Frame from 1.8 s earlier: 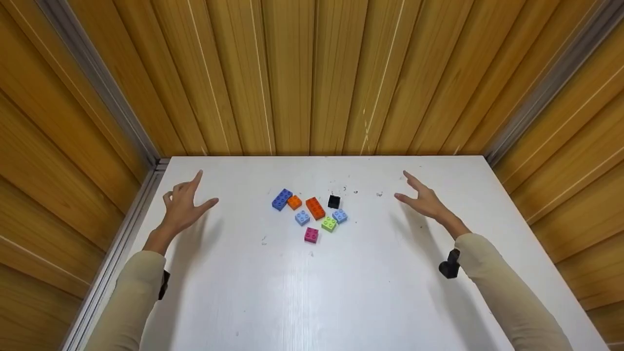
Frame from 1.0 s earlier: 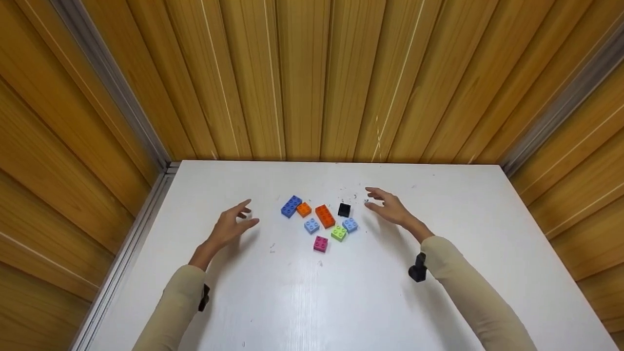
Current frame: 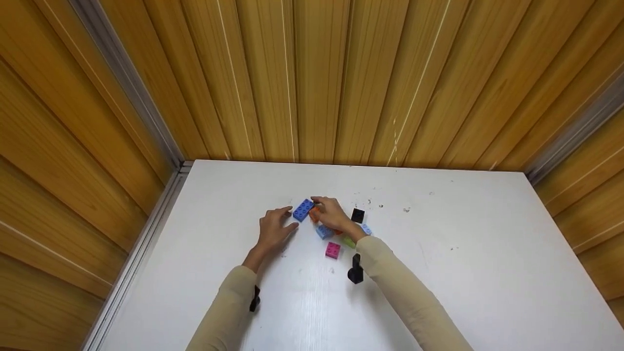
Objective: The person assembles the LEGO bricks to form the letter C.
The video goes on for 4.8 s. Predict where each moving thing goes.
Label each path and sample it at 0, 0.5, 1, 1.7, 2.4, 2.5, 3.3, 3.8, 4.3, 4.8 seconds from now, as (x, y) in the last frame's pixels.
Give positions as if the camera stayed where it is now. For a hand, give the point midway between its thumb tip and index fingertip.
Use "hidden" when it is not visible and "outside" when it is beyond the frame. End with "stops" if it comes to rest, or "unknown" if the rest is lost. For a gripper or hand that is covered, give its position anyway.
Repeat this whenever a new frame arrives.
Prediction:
long blue LEGO brick: (303, 210) (301, 213) (300, 214) (313, 218) (333, 239) (333, 244) (335, 276) stops
left hand: (300, 219) (302, 220) (303, 222) (313, 223) (331, 242) (333, 248) (335, 279) stops
right hand: (318, 207) (313, 210) (311, 211) (327, 220) (343, 243) (344, 249) (348, 280) (350, 279) (360, 257) (356, 250)

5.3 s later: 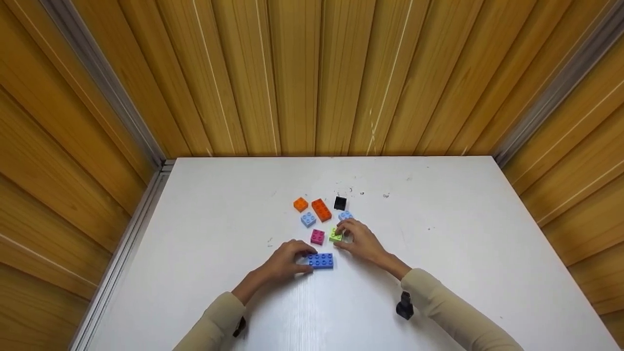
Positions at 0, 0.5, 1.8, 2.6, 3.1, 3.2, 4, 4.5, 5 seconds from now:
lime green LEGO brick: (335, 235) (336, 240) (335, 257) stops
magenta LEGO brick: (317, 237) (317, 237) (317, 237) (317, 237) (317, 237) (317, 237) (317, 236) (309, 238) (297, 246)
left hand: (320, 264) (321, 264) (320, 264) (321, 264) (322, 263) (321, 264) (322, 236) (314, 240) (305, 249)
right hand: (340, 243) (339, 245) (336, 260) stops

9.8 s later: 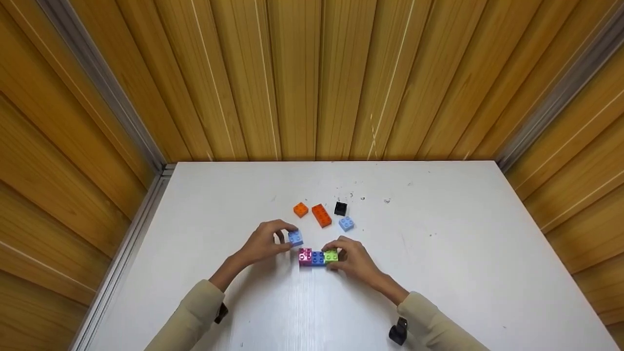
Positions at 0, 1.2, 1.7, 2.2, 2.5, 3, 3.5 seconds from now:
light blue LEGO brick: (295, 238) (305, 253) stops
small orange LEGO brick: (300, 210) (300, 210) (300, 210) (300, 210) (300, 210) (297, 217) (283, 230)
left hand: (300, 243) (310, 254) (310, 255) (308, 226) (305, 210) (303, 221) (290, 235)

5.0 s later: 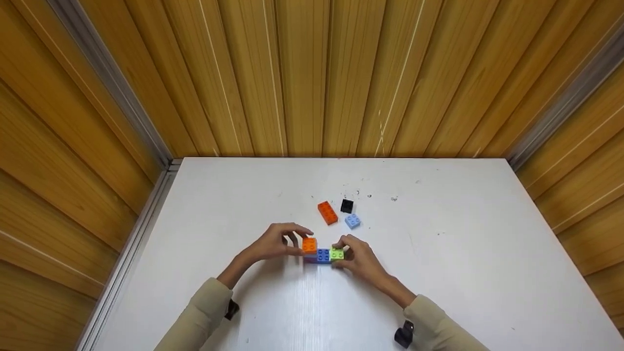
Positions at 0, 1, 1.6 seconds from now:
left hand: (314, 249) (316, 250) (313, 236)

